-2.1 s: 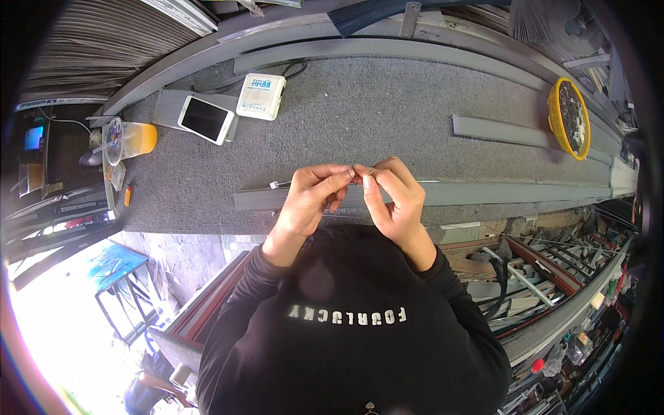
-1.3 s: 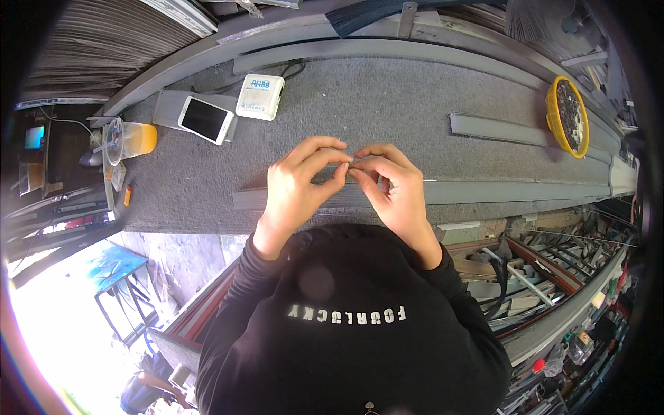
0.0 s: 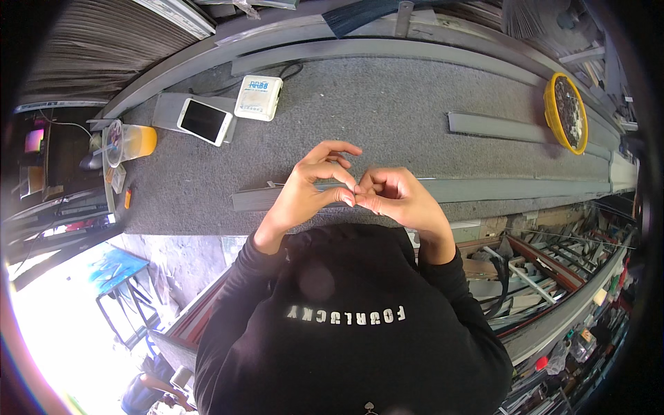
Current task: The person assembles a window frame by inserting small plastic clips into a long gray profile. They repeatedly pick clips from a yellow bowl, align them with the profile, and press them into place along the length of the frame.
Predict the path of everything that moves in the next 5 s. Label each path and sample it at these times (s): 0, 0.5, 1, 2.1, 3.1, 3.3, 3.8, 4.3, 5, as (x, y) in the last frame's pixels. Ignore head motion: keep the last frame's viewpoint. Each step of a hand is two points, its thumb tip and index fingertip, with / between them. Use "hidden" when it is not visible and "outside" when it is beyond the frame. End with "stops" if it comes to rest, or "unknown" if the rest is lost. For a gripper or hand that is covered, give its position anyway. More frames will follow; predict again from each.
long gray profile: (454, 190) (454, 190) (454, 190) (454, 190) (454, 190) (454, 190) (444, 187) (422, 180) (379, 175)
thin gray cord: (356, 191) (348, 176) (350, 170) (350, 172) (327, 183) (320, 229) hidden hidden (313, 221)
left hand: (356, 196)/(352, 187) (345, 170)/(341, 172) (337, 164)/(334, 163) (334, 170)/(350, 162) (302, 161)/(300, 168) (229, 147)/(226, 146) (264, 210)/(268, 200) (262, 208)/(272, 206) (262, 215)/(259, 208)
right hand: (356, 197)/(358, 200) (359, 183)/(353, 180) (358, 178)/(355, 170) (358, 176)/(361, 187) (347, 195)/(344, 195) (358, 222)/(362, 214) outside (385, 315)/(399, 307) (279, 213)/(283, 211)

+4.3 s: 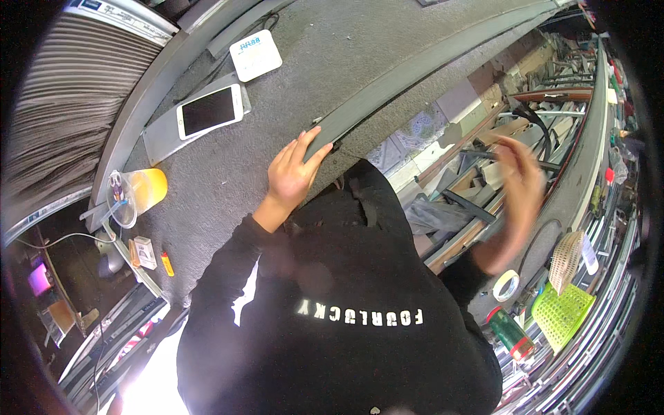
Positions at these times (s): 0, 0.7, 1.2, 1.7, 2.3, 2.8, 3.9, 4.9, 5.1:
long gray profile: (425, 62) (395, 79) (398, 82) (396, 78) (432, 52) (436, 48) (420, 63) stops
thin gray cord: hidden (379, 127) (381, 132) (386, 131) (381, 129) (383, 125) (387, 133) (385, 132) (350, 167)
left hand: (319, 157)/(329, 145) (330, 150)/(322, 147) (338, 156)/(333, 148) (340, 163)/(341, 153) (325, 120)/(351, 50) (346, 138)/(361, 69) (348, 141)/(333, 94) (346, 164)/(334, 160) (328, 140)/(315, 137)
right hand: (499, 155)/(501, 145) (343, 141)/(343, 142) (347, 150)/(344, 150) (339, 154)/(338, 150) (333, 148)/(328, 145) (330, 148)/(327, 145) (337, 151)/(334, 149) (347, 152)/(345, 153) (350, 166)/(349, 169)

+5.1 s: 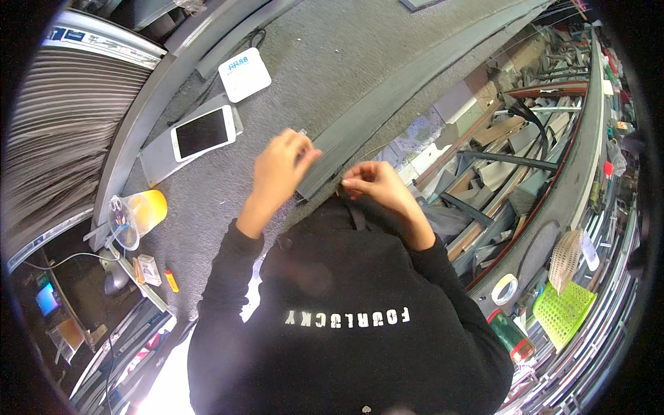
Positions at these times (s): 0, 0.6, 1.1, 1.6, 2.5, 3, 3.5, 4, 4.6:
long gray profile: (415, 75) (415, 75) (409, 74) (414, 69) (408, 68) (407, 75) (394, 87) (408, 83) (475, 35)
small white plastic clip: (303, 133) (297, 143) (314, 145) (322, 149) hidden hidden hidden hidden hidden
thin gray cord: (344, 183) (333, 182) hidden hidden hidden (346, 175) (332, 158) (342, 155) (493, 71)
left hand: (321, 157)/(308, 155) (296, 144)/(290, 141) (310, 163)/(306, 153) (321, 154)/(308, 147) (323, 166)/(306, 154) (315, 167)/(296, 147) (313, 168)/(304, 161) (312, 172)/(297, 157) (450, 67)/(449, 57)
right hand: (344, 181)/(344, 183) (332, 147)/(326, 148) (326, 138)/(321, 145) (333, 140)/(324, 146) (327, 139)/(320, 139) (348, 170)/(356, 166) (332, 162)/(339, 159) (354, 156)/(358, 150) (498, 71)/(500, 70)

